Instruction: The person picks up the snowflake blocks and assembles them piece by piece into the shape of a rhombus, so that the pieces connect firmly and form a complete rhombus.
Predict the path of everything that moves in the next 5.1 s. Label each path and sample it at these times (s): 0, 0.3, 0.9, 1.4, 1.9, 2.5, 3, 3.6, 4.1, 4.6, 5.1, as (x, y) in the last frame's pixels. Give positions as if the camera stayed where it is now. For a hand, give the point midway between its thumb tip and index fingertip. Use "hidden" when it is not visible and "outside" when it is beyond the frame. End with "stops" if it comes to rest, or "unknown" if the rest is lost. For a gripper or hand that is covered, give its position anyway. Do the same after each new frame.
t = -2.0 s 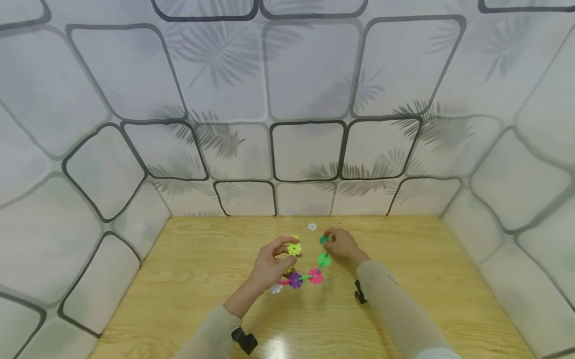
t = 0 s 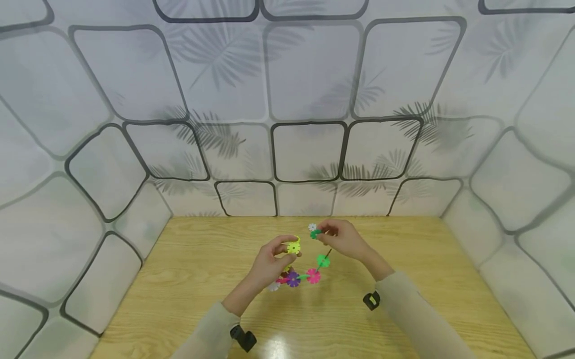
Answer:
dark green snowflake block: (315, 234) (312, 238) (307, 243) (305, 245) (303, 246) (300, 246) (296, 247) stops
right hand: (316, 235) (313, 239) (308, 244) (305, 246) (304, 247) (300, 247) (301, 245) (321, 223) stops

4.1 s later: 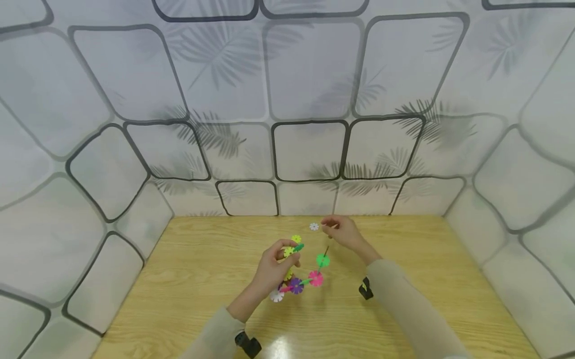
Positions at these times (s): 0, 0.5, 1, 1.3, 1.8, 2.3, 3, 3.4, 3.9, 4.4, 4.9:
right hand: (322, 225) (319, 225) (319, 224) (317, 224) (314, 228) (315, 231) (313, 234) (315, 232) (313, 228) (311, 229) (308, 231)

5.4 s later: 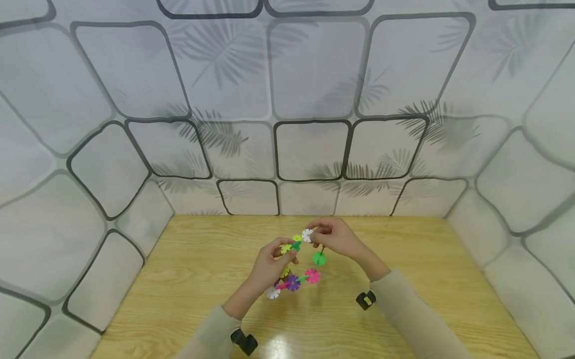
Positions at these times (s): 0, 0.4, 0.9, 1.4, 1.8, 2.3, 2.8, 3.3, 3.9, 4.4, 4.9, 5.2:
multicolored snowflake block chain: (296, 278) (295, 279) (295, 278) (297, 278) (297, 278) (298, 280) (301, 283) (306, 286) (305, 287) (300, 287) (297, 289) (296, 289)
white snowflake block: (307, 235) (306, 237) (304, 237) (304, 238) (303, 241) (301, 241) (298, 243) (296, 245) (295, 245) (294, 244) stops
right hand: (308, 232) (307, 232) (305, 232) (306, 234) (305, 236) (303, 236) (300, 237) (297, 239) (295, 239) (298, 238) (302, 230) (304, 229)

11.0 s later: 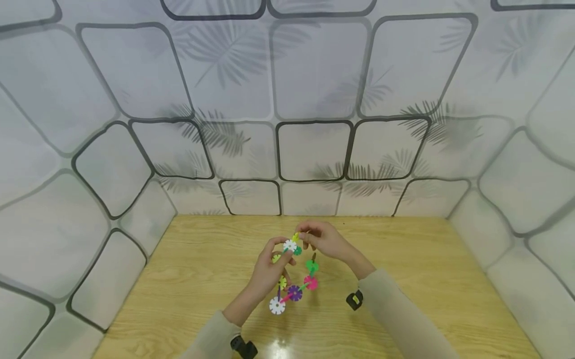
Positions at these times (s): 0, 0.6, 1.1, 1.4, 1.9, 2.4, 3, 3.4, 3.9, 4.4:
multicolored snowflake block chain: (295, 289) (294, 292) (298, 292) (302, 291) (308, 293) (306, 294) (298, 295) stops
white snowflake block: (289, 246) (290, 248) (292, 247) (290, 249) (292, 252) (288, 254) (283, 254) (278, 252) stops
yellow snowflake block: (296, 238) (295, 239) (295, 238) (293, 241) (290, 243) (291, 243) (285, 243) stops
right hand: (298, 234) (297, 237) (296, 237) (294, 237) (291, 239) (295, 231) (302, 232) (301, 239) (301, 244) (297, 248)

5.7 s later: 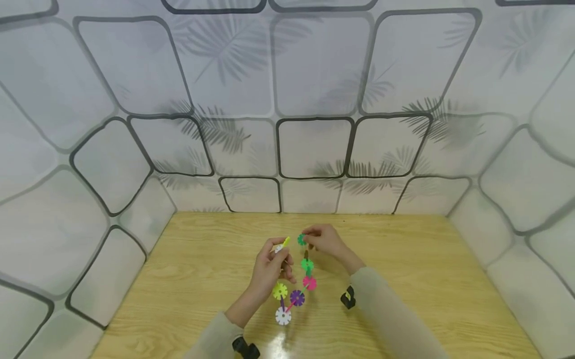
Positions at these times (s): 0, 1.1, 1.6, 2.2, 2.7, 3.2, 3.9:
dark green snowflake block: (302, 240) (300, 231) (300, 233) (301, 235) (295, 229) stops
right hand: (303, 235) (299, 227) (300, 229) (300, 230) (308, 232) (310, 244) (304, 242)

